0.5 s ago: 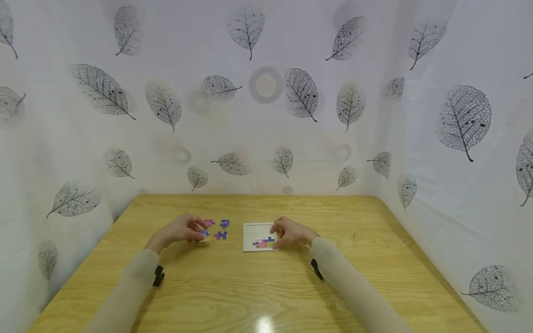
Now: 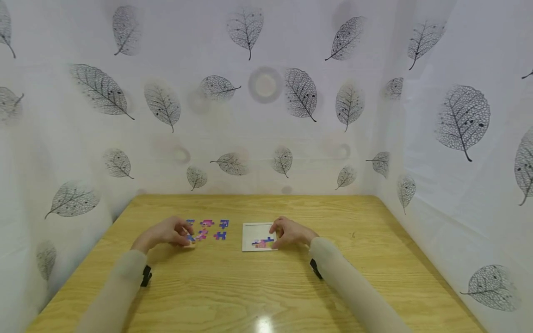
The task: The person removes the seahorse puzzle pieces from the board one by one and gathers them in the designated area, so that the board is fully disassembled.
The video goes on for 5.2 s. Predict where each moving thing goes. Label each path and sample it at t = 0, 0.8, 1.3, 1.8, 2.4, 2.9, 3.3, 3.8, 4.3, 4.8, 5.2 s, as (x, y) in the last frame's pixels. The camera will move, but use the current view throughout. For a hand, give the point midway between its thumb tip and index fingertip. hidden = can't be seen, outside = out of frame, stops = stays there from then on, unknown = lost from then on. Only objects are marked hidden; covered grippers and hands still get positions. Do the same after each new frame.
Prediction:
blue and peach puzzle piece: (191, 240) (181, 248) stops
left hand: (191, 240) (181, 247) (181, 249) (180, 249) (181, 242) (199, 223) (217, 227) (237, 231) (249, 235) (253, 240) (258, 243)

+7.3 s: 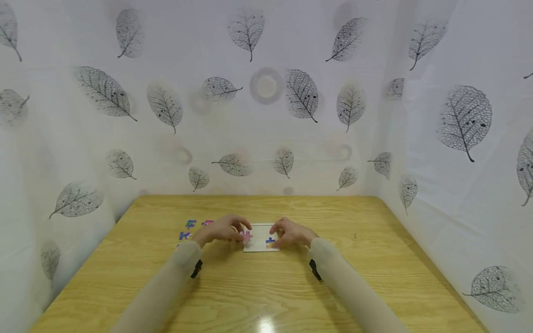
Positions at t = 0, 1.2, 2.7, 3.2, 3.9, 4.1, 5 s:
pink puzzle piece: (246, 237) (215, 236) (202, 247) stops
left hand: (247, 235) (215, 236) (202, 247) (198, 248) (198, 250) (198, 250) (216, 234)

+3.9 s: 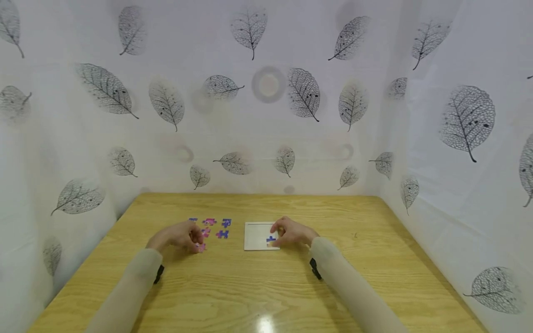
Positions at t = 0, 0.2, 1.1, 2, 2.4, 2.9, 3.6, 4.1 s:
left hand: (199, 248) (199, 249) (217, 232) (248, 235) (257, 237) (265, 240) (271, 243) (270, 243)

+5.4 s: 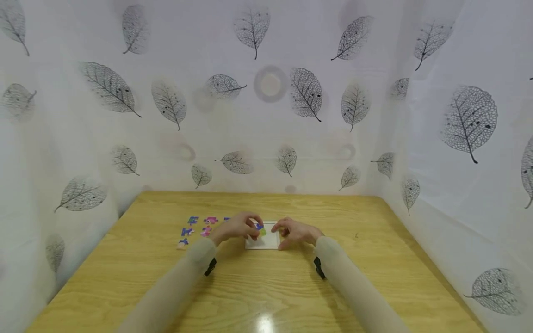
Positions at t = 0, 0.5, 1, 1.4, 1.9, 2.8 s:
blue and green puzzle piece: (261, 229) (245, 226) (228, 236) (222, 239) (222, 242) (221, 245)
left hand: (261, 231) (244, 227) (227, 236) (223, 239) (222, 243) (222, 245)

